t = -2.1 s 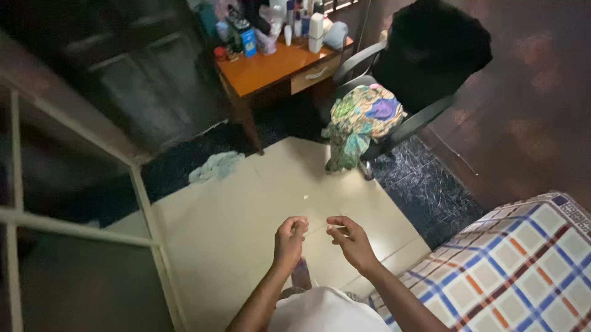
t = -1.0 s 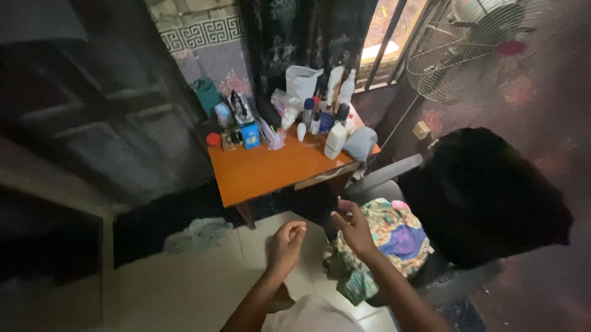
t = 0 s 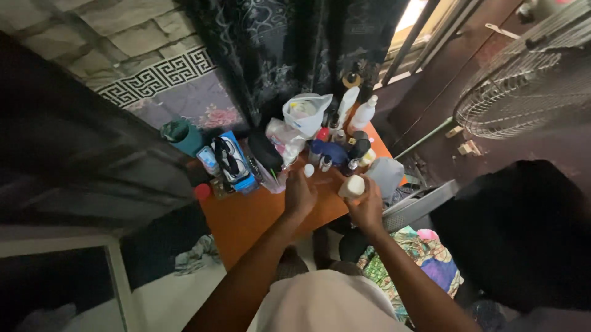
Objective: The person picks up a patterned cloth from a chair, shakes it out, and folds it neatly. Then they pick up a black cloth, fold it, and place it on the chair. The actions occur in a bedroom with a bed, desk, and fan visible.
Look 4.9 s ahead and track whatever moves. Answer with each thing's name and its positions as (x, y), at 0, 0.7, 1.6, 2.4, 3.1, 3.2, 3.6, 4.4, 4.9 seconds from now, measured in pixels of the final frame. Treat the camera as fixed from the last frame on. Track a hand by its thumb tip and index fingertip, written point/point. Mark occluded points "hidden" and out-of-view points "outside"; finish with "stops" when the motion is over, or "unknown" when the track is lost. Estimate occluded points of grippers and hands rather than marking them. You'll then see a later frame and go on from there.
white square bottle: (352, 187) (352, 192) (311, 148) (317, 146) stops
small white roll-on bottle: (308, 171) (314, 179) (296, 194) (310, 196) (313, 200) (311, 201) (313, 204) (313, 209) (313, 213)
small dark bottle with silver cap: (353, 165) (353, 165) (353, 165) (353, 165) (358, 165) (351, 171) (350, 169) (331, 174) (332, 167)
left hand: (312, 185)/(304, 167) (314, 166)/(318, 166) (303, 190)/(295, 177) (312, 195)/(310, 183) (317, 200)/(314, 188) (316, 202)/(313, 189) (317, 205)/(313, 193) (315, 209)/(311, 196) (317, 211)/(313, 194)
right hand: (344, 197)/(360, 175) (347, 202)/(353, 184) (306, 162)/(320, 157) (356, 174)/(369, 166) (346, 172)/(357, 167) (344, 176)/(352, 174) (343, 176)/(342, 173) (322, 182)/(326, 178) (321, 179)/(329, 180)

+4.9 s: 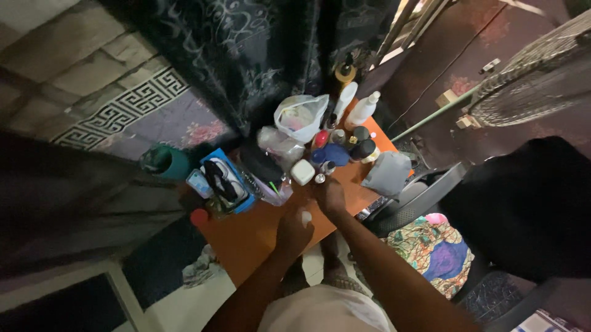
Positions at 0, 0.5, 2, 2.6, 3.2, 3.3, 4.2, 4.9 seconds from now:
small dark bottle with silver cap: (319, 179) (306, 182) stops
black-capped bottle: (363, 149) (363, 149) (331, 173) (326, 174) stops
small cream-yellow bottle: (372, 156) (372, 156) (372, 156) (353, 163) (343, 165) stops
right hand: (311, 185)/(319, 184) (350, 171)/(363, 166) (329, 187)/(337, 163) (345, 167)/(346, 148) (339, 172)/(342, 167) (342, 170)/(347, 169) (349, 159)/(347, 156) (346, 158)/(346, 151)

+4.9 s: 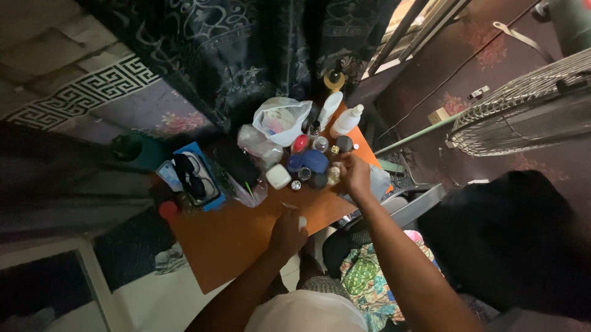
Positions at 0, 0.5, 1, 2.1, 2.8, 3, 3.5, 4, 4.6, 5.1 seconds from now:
small white roll-on bottle: (302, 222) (303, 220) (306, 221) (299, 197) (302, 198) (301, 199) (310, 193) stops
jar with dark round lid: (344, 144) (344, 144) (344, 144) (344, 144) (344, 144) (344, 144) (346, 141) (348, 147) (344, 150) (335, 158)
left hand: (303, 227)/(299, 211) (304, 227)/(299, 211) (307, 226)/(302, 210) (302, 199)/(294, 198) (305, 202)/(299, 200) (303, 203)/(299, 201) (294, 205)/(293, 204) (300, 210)/(297, 207) stops
right hand: (340, 165)/(341, 158) (339, 158)/(340, 153) (337, 160)/(338, 155) (327, 167)/(328, 161) (325, 169)/(325, 162) (337, 168)/(339, 160) (345, 153)/(352, 132) (345, 157)/(355, 143) (341, 164)/(350, 152) (338, 170)/(341, 154)

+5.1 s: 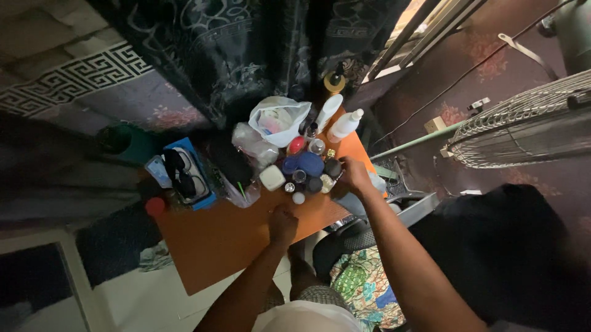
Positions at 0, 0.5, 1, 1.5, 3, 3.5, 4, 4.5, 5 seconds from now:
jar with dark round lid: (332, 168) (334, 167) (356, 179) stops
small pink-capped tube: hidden hidden (350, 152) (372, 170) (371, 196) (361, 199) (359, 190) (365, 195) (365, 195)
grey pouch: (353, 201) (353, 201) (353, 201) (353, 201) (353, 201) (353, 201) (353, 201) (386, 205) (375, 208)
left hand: (294, 219)/(291, 213) (296, 222)/(292, 211) (291, 219)/(291, 213) (292, 220)/(292, 215) (299, 234)/(301, 231) (297, 238)/(297, 235) (290, 228)/(287, 223) (294, 233)/(290, 229) (298, 234)/(294, 233)
right hand: (334, 178)/(339, 161) (343, 168)/(341, 157) (355, 170)/(346, 156) (363, 177)/(362, 169) (365, 190)/(365, 185) (352, 192)/(359, 187) (349, 185)/(353, 180) (368, 191)/(401, 177) (357, 197)/(387, 180)

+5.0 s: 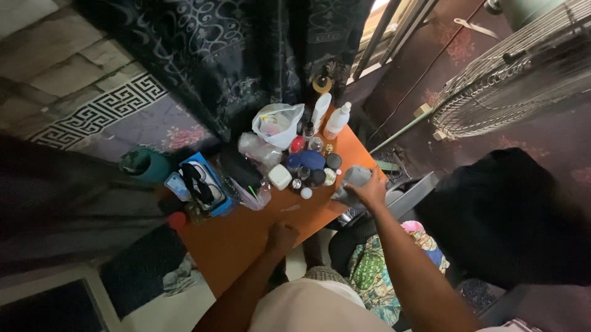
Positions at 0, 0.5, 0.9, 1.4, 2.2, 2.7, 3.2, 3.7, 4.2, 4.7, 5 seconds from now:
grey pouch: (353, 183) (358, 186) (355, 187) (360, 194) (357, 202) stops
tall white spray bottle: (337, 121) (337, 121) (337, 121) (337, 121) (336, 125) (351, 121) (417, 186) (342, 259) (331, 263) (316, 278) (312, 277)
clear spray bottle cap: hidden hidden hidden hidden hidden hidden (456, 156) (353, 197) (298, 173) (281, 183) (265, 177)
left hand: (296, 226)/(293, 227) (300, 229)/(298, 230) (300, 235)/(298, 235) (301, 241)/(299, 242) (290, 230)/(289, 231) (293, 233)/(290, 234) (314, 238)/(310, 237) (355, 196)/(357, 188) (301, 165)/(311, 168) (284, 181)/(293, 175) (265, 176)/(279, 168)
right hand: (346, 187)/(371, 168) (350, 187)/(375, 172) (347, 188)/(374, 170) (360, 189)/(382, 170) (330, 131)/(340, 114) (345, 128)/(356, 110) (410, 177)/(428, 171) (344, 233)/(347, 208) (325, 248)/(337, 221) (333, 228)/(329, 161) (332, 212)/(309, 156)

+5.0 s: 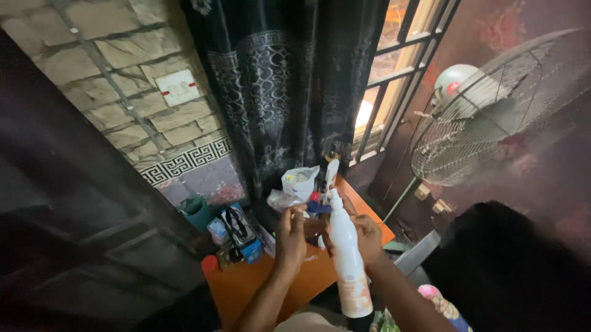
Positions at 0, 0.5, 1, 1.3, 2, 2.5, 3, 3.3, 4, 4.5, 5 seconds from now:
tall white spray bottle: (347, 256) (339, 164) (357, 49) (365, 61) (367, 68) (362, 97) (386, 145) (432, 204) (459, 222) outside outside
clear spray bottle cap: (298, 215) hidden hidden hidden hidden hidden (321, 204) (341, 219) (365, 252) (401, 315) outside
left hand: (300, 211)/(307, 210) (292, 164)/(299, 163) (310, 95)/(309, 95) (299, 118)/(300, 121) (305, 165)/(307, 166) (309, 182)/(310, 179) (322, 197)/(325, 198) (345, 215)/(348, 217) (373, 251)/(374, 257) (416, 315)/(403, 312) outside
right hand: (353, 220)/(331, 189) (320, 138)/(336, 99) (349, 15)/outside (356, 23)/outside (362, 34)/outside (352, 69)/(376, 23) (379, 125)/(408, 89) (437, 179)/(481, 166) (474, 203)/(519, 197) outside outside

